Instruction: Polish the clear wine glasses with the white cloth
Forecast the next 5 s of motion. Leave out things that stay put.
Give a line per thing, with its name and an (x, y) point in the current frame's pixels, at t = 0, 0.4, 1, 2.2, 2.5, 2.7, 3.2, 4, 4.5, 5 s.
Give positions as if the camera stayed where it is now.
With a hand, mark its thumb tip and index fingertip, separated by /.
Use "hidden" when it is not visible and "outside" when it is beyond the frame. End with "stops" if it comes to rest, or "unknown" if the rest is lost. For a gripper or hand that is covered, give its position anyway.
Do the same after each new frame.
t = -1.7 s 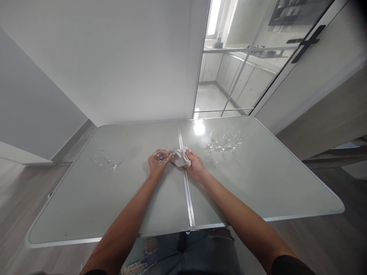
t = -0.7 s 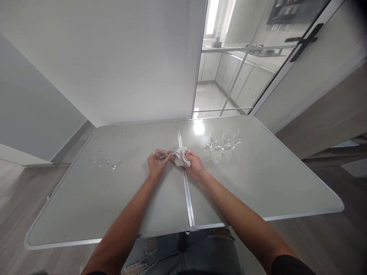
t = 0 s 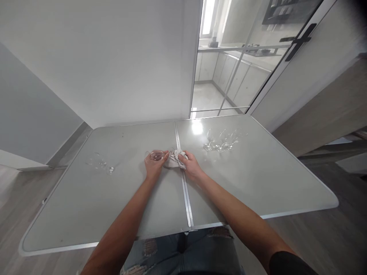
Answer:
white cloth: (176, 160) (186, 163) (182, 163) (218, 156) (221, 158) (222, 169) (193, 183) (176, 171) (185, 158) (176, 163)
clear wine glass: (159, 156) (162, 155) (173, 156) (209, 150) (213, 151) stops
clear wine glass: (102, 165) (102, 165) (102, 165) (102, 165) (102, 165) (102, 165) (98, 162) (148, 155) (165, 161) (171, 166)
left hand: (169, 154)/(164, 154) (170, 154)/(165, 151) (177, 162)/(174, 154) (167, 162)/(171, 164) (143, 167)/(150, 165) (95, 181)/(100, 179) (110, 161)/(99, 161) (163, 157)/(156, 155) (167, 166)/(160, 152) (171, 175)/(169, 165)
right hand: (178, 154)/(178, 154) (179, 155)/(185, 163) (178, 161)/(176, 163) (216, 155)/(216, 156) (214, 156)/(222, 154) (215, 169)/(226, 159) (206, 180)/(199, 177) (183, 160)/(180, 154) (187, 154)/(187, 155) (179, 165)/(178, 148)

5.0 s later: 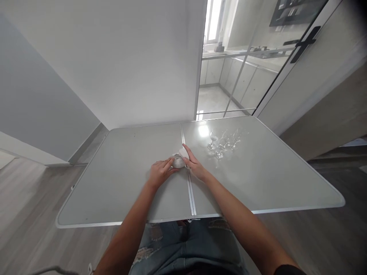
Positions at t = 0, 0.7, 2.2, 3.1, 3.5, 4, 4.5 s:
left hand: (177, 169)/(175, 161) (179, 170)/(175, 159) (180, 172)/(172, 169) stops
right hand: (184, 159)/(183, 145) (185, 161)/(185, 161) (186, 165)/(184, 164) (185, 161)/(183, 161) stops

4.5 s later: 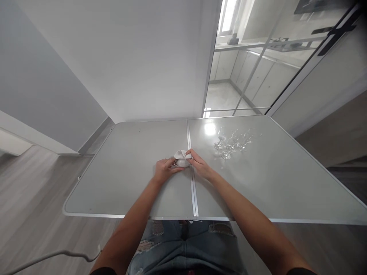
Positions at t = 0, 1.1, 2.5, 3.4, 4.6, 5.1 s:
white cloth: (182, 157) (185, 157) (187, 147) (182, 152) (182, 152) (184, 153)
clear wine glass: (181, 162) (182, 161) (173, 152) (183, 158) (183, 164) (178, 155)
left hand: (183, 169)/(175, 163) (183, 170)/(178, 160) (172, 155)/(170, 159) (179, 163)/(176, 163) (183, 168)/(179, 168) (175, 157)/(173, 162)
right hand: (189, 158)/(187, 158) (191, 153)/(191, 155) (184, 161)/(183, 146) (192, 151)/(185, 148) (187, 157)/(180, 154) (189, 156)/(185, 148)

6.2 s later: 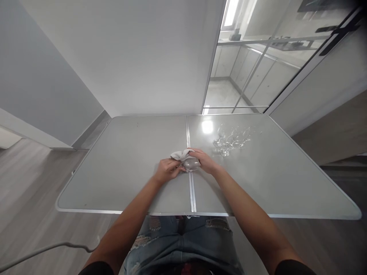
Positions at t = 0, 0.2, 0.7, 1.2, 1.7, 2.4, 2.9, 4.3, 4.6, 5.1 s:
white cloth: (181, 156) (183, 152) (183, 148) (182, 157) (186, 151) (182, 158) (195, 143) (195, 156) (194, 156) (178, 160)
clear wine glass: (189, 163) (186, 158) (176, 150) (181, 163) (189, 158) (180, 146) (172, 153) (163, 151) (161, 150) (166, 151)
left hand: (184, 169)/(181, 166) (181, 163)/(178, 162) (172, 155)/(172, 159) (180, 165)/(178, 167) (184, 164)/(179, 164) (178, 156)/(179, 160) (176, 156)/(170, 145) (163, 150)/(158, 142) (160, 148)/(155, 142) (173, 155)/(165, 144)
right hand: (189, 153)/(185, 154) (190, 150)/(185, 151) (181, 160)/(175, 158) (184, 161)/(177, 158) (193, 144)/(184, 148) (180, 155)/(178, 153) (201, 143)/(199, 138) (205, 147)/(204, 144) (197, 155)/(200, 149) (185, 164)/(183, 164)

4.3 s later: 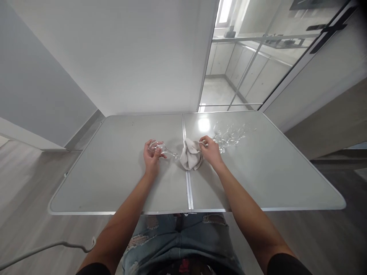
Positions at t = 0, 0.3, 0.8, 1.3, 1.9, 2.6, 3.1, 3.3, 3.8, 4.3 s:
white cloth: (191, 154) (191, 155) (174, 159) (180, 170) (180, 171) (182, 167) (177, 166) (180, 172) (177, 167) (182, 177)
clear wine glass: (159, 150) (157, 149) (162, 150) (166, 152) (167, 152) (171, 153) stops
left hand: (159, 149)/(153, 141) (156, 147)/(151, 141) (169, 154)/(161, 143) (169, 155)/(164, 143) (170, 156)/(165, 143) (173, 159)/(170, 144) (172, 156)/(168, 143) (170, 156)/(170, 143) (171, 156)/(169, 143) (170, 160)/(170, 145)
right hand: (201, 145)/(200, 142) (193, 153)/(197, 147) (181, 162)/(179, 162) (178, 155)/(178, 163) (177, 156)/(177, 163) (177, 162)/(181, 165) (178, 159)/(181, 160) (175, 160)/(176, 164) (176, 160)/(179, 162) (176, 163)/(175, 166)

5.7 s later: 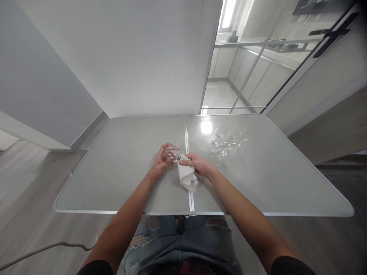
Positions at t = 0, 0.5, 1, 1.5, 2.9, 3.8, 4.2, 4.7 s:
white cloth: (187, 173) (194, 148) (185, 149) (186, 150) hidden (185, 156) (183, 157) (187, 156)
left hand: (171, 159)/(171, 145) (168, 155)/(164, 143) (172, 157)/(163, 144) (177, 159)/(169, 147) (177, 159)/(170, 148) (175, 156)/(167, 146) stops
right hand: (180, 162)/(182, 166) (206, 142)/(203, 146) (190, 147)/(188, 145) (192, 146)/(189, 145) unknown

